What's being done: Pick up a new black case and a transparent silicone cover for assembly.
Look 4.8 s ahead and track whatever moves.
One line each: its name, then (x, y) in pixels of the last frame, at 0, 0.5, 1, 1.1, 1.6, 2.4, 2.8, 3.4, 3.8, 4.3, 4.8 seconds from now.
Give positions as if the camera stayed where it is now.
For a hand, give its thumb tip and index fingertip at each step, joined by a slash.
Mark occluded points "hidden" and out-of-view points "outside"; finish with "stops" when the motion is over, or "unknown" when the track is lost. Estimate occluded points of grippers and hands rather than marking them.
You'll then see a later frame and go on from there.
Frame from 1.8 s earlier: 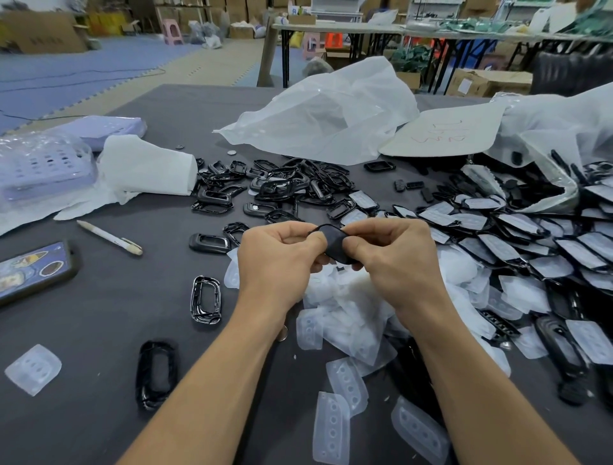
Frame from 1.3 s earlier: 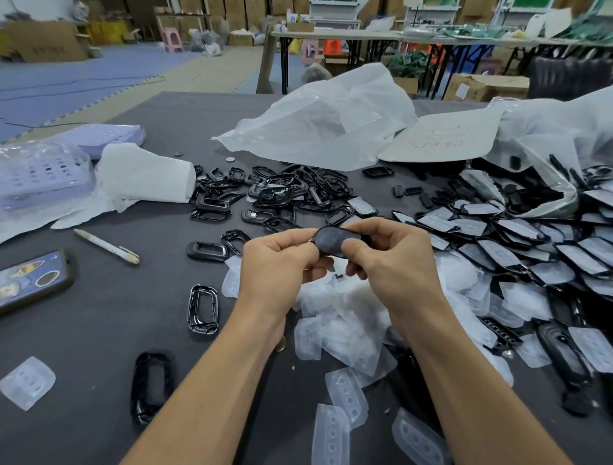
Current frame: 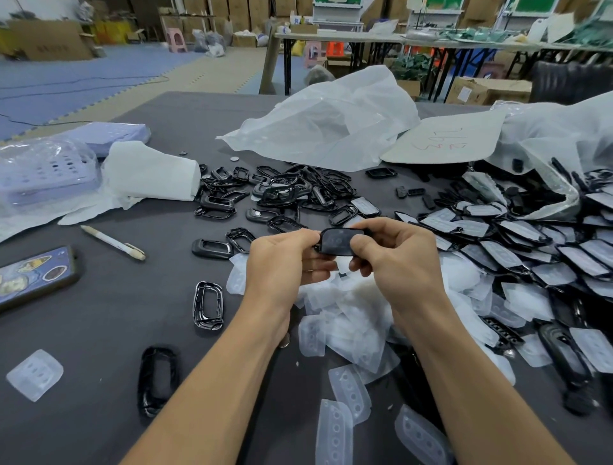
left hand: (316, 238)/(333, 245) (318, 242)/(321, 234) (328, 245)/(339, 237) (325, 248)/(342, 239) (331, 243)/(344, 230) (325, 252)/(340, 252) (322, 252)/(334, 256) (314, 251)/(336, 252) (324, 247)/(336, 250) (325, 249)/(340, 246) (317, 255)/(332, 243)
right hand: (352, 241)/(349, 233) (358, 244)/(343, 230) (341, 237)/(348, 242) (340, 236)/(347, 242) (341, 235)/(346, 242) (357, 231)/(347, 229) (354, 230)/(345, 231) (347, 241)/(343, 230) (345, 240)/(343, 232) (346, 243)/(342, 234) (329, 265)/(330, 232)

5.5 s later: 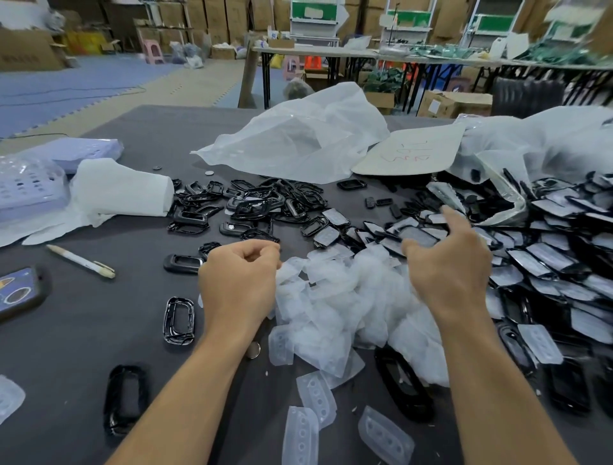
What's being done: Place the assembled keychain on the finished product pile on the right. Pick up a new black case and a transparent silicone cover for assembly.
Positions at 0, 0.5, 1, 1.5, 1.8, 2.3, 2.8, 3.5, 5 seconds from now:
black key case frame: hidden hidden hidden (250, 222) (262, 231) (289, 250) (306, 249) (310, 268) (290, 248)
small black insert: (370, 202) (370, 202) (370, 202) (351, 219) (337, 231) (310, 255) (319, 252) (318, 262) hidden
left hand: (268, 249)/(284, 244) (277, 261)/(284, 240) (263, 258)/(273, 233) (252, 227)/(254, 216) (259, 232)/(263, 223) (288, 243)/(284, 239) (294, 258)/(306, 240) (306, 261)/(316, 246) (282, 246)/(302, 253)
right hand: (406, 240)/(438, 212) (317, 269)/(308, 249) (300, 269)/(307, 267) (372, 210)/(368, 199) (374, 201)/(368, 200) (325, 235)/(310, 253) (329, 247)/(328, 253) (317, 261)/(323, 267) (311, 260)/(311, 265)

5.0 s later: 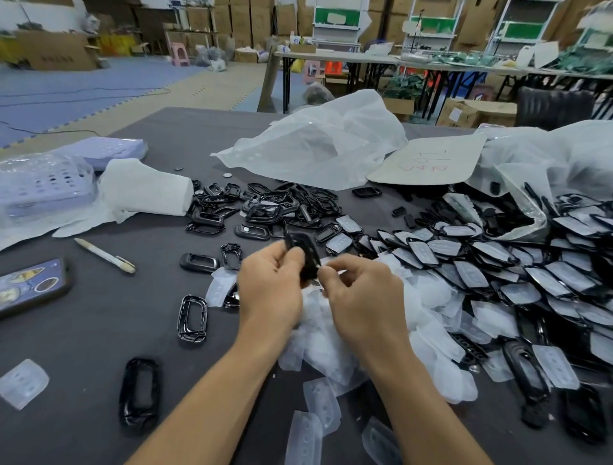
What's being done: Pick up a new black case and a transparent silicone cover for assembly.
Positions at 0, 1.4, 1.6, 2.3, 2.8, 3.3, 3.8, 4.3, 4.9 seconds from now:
black key case frame: (303, 254) (301, 265) (302, 263) (313, 263) (308, 265) (306, 263) (314, 262) (322, 258) (325, 260)
transparent silicone cover: hidden (326, 270) (328, 268) (337, 252) (340, 252) (338, 265) (331, 257) stops
left hand: (295, 252)/(314, 260) (299, 259)/(312, 264) (302, 256)/(316, 257) (312, 255)/(325, 252) (309, 257)/(323, 250) (308, 253)/(319, 248) (323, 258)/(335, 255) (321, 271)/(344, 260) (321, 271)/(345, 264)
right hand: (323, 267)/(322, 272) (335, 263)/(334, 266) (337, 257)/(337, 262) (339, 256)/(341, 256) (335, 257)/(340, 259) (327, 256)/(329, 257) (330, 252)/(331, 265) (323, 253)/(336, 263) (326, 250)/(335, 257)

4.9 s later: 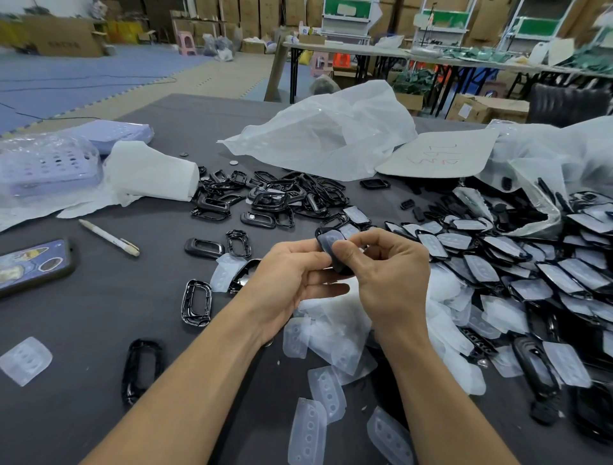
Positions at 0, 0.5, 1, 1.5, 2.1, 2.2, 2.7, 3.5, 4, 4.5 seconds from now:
transparent silicone cover: (333, 244) (337, 245) (327, 248) (337, 250) (335, 247) (335, 247) (333, 249) (326, 251) (328, 251) (320, 244)
left hand: (328, 259)/(352, 253) (329, 264)/(350, 257) (324, 267)/(347, 255) (332, 266)/(351, 254) (337, 267)/(359, 262) (337, 265)/(358, 261) (334, 265)/(356, 260) (322, 253)/(330, 241) (326, 264)/(328, 237) (327, 256)/(328, 245)
right hand: (334, 238)/(342, 245) (332, 241)/(340, 248) (328, 244)/(330, 248) (338, 242)/(333, 251) (336, 235)/(347, 258) (337, 235)/(347, 258) (340, 241)/(347, 255) (333, 257)/(331, 252) (338, 266)/(335, 246) (330, 261)/(334, 230)

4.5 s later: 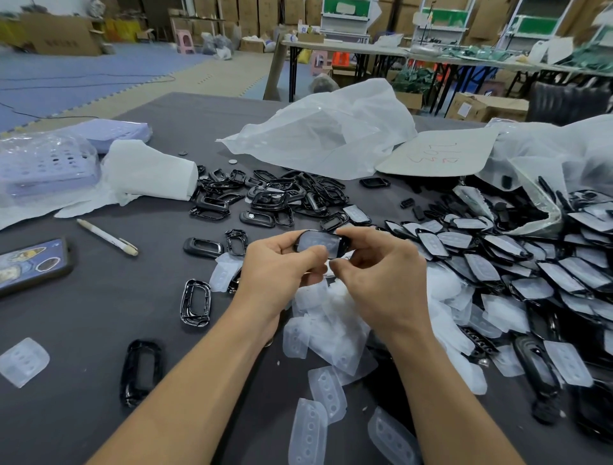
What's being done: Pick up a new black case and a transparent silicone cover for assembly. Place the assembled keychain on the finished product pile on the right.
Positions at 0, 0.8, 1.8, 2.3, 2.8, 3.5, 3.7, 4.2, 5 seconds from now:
black key case frame: (236, 242) (236, 242) (257, 244) (252, 229) (274, 243) (311, 251) (317, 247) (318, 242) (327, 242)
small black insert: (407, 202) (407, 202) (407, 202) hidden hidden (323, 250) (329, 247) (329, 240) (340, 239)
left hand: (327, 255)/(328, 244) (308, 246)/(311, 232) (252, 226)/(253, 211) (258, 253)/(262, 207) (280, 242)/(285, 227) (301, 238)/(304, 235) (296, 236)/(305, 233) (307, 245)/(306, 225) (311, 227)/(319, 224)
right hand: (330, 260)/(334, 229) (445, 254)/(507, 220) (368, 255)/(353, 252) (382, 216)/(383, 209) (388, 209)/(385, 202) (335, 236)/(324, 250) (342, 239)/(335, 250) (338, 243)/(337, 248) (349, 234)/(349, 239)

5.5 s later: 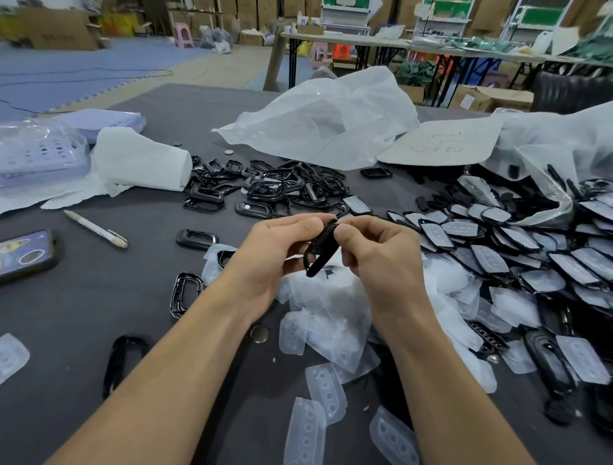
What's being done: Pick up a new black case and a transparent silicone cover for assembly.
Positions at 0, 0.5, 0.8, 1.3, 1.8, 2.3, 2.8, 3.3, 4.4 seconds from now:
black key case frame: (321, 248) (329, 226) (344, 232) (329, 226) (344, 244) (340, 241) (329, 244) (320, 252) (326, 248)
small black insert: (329, 236) (355, 229) (350, 241) hidden hidden hidden hidden hidden hidden
left hand: (320, 226)/(337, 220) (323, 249)/(321, 207) (330, 245)/(338, 217) (313, 240)/(330, 203) (336, 263)/(339, 244) (337, 250)/(347, 230) (327, 253)/(331, 237) (315, 257)/(322, 240) (318, 252)/(315, 232)
right hand: (336, 230)/(330, 234) (364, 222)/(367, 230) (357, 224)/(353, 239) (340, 231)/(344, 221) (337, 228)/(346, 233) (341, 224)/(354, 236) (330, 244)/(334, 244) (323, 262)/(324, 259) (333, 247)/(340, 243)

